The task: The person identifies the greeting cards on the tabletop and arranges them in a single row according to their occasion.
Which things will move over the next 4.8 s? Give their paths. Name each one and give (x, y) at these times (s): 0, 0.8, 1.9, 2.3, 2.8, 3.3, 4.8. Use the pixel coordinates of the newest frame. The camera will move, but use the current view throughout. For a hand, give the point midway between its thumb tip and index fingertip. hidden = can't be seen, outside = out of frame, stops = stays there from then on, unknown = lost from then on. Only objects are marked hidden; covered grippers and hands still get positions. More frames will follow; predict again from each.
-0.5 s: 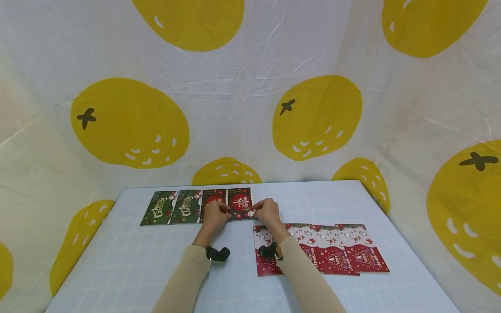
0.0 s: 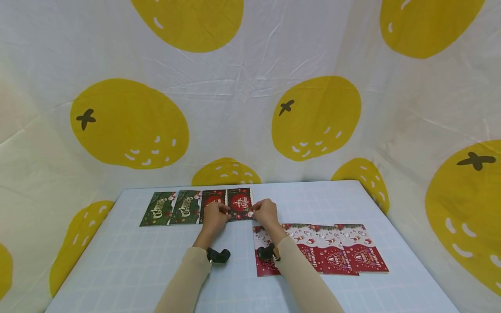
left hand: (229, 215) (229, 215) (230, 215) (229, 215) (229, 216) (230, 216) (254, 227)
right hand: (251, 214) (250, 215) (250, 216) (250, 216) (249, 216) (249, 216) (275, 221)

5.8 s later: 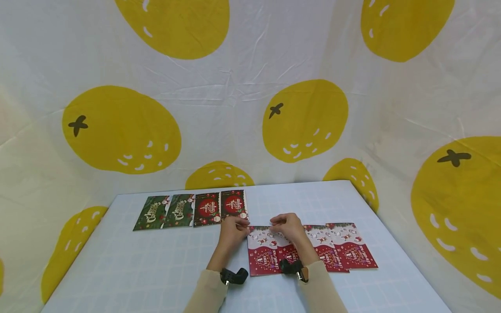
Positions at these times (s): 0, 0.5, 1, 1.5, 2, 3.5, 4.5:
red and white Christmas card: (263, 250) (261, 248) (259, 245) (260, 243) (261, 240) (263, 217) (249, 208)
left hand: (248, 230) (246, 228) (243, 225) (243, 223) (244, 222) (248, 227) (237, 220)
right hand: (271, 227) (271, 227) (270, 223) (268, 222) (271, 218) (276, 213) (262, 221)

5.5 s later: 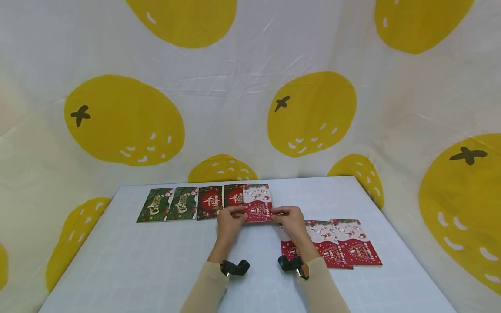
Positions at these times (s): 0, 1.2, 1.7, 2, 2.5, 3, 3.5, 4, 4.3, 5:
left hand: (245, 213) (253, 206) (252, 205) (252, 205) (253, 207) stops
right hand: (270, 215) (277, 208) stops

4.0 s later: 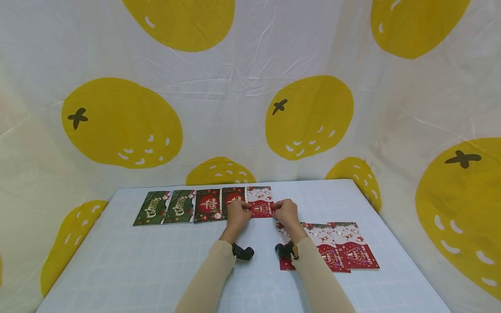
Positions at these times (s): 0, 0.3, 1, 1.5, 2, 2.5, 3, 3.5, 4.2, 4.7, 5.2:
left hand: (251, 212) (251, 212) (251, 212) (251, 212) (251, 213) (253, 215) (258, 210) (267, 216) (277, 227) stops
right hand: (272, 212) (272, 213) (272, 212) (272, 212) (272, 211) (271, 209) (279, 207) (292, 211) (305, 223) stops

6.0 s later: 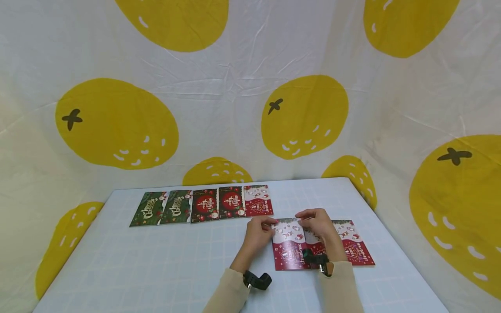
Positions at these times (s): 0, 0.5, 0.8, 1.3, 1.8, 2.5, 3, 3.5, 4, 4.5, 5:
red and white Christmas card: (289, 243) (287, 241) (286, 240) (288, 237) (290, 227) (285, 218) (278, 212) stops
left hand: (275, 229) (273, 227) (271, 226) (273, 225) (277, 230) (272, 226) (265, 221) stops
right hand: (299, 221) (298, 220) (297, 221) (298, 217) (306, 210) (300, 210) (291, 215) stops

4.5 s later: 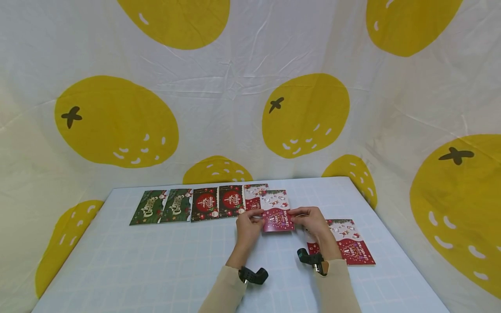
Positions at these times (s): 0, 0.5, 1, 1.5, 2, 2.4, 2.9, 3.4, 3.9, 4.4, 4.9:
red and white Christmas card: (276, 210) (276, 210) (276, 208) (277, 206) (277, 204) (278, 202) (278, 199) stops
left hand: (263, 219) (264, 218) (264, 216) (265, 213) (265, 211) (267, 208) (267, 206) (268, 206) stops
right hand: (290, 218) (291, 217) (292, 216) (292, 213) (291, 211) (292, 208) (292, 206) stops

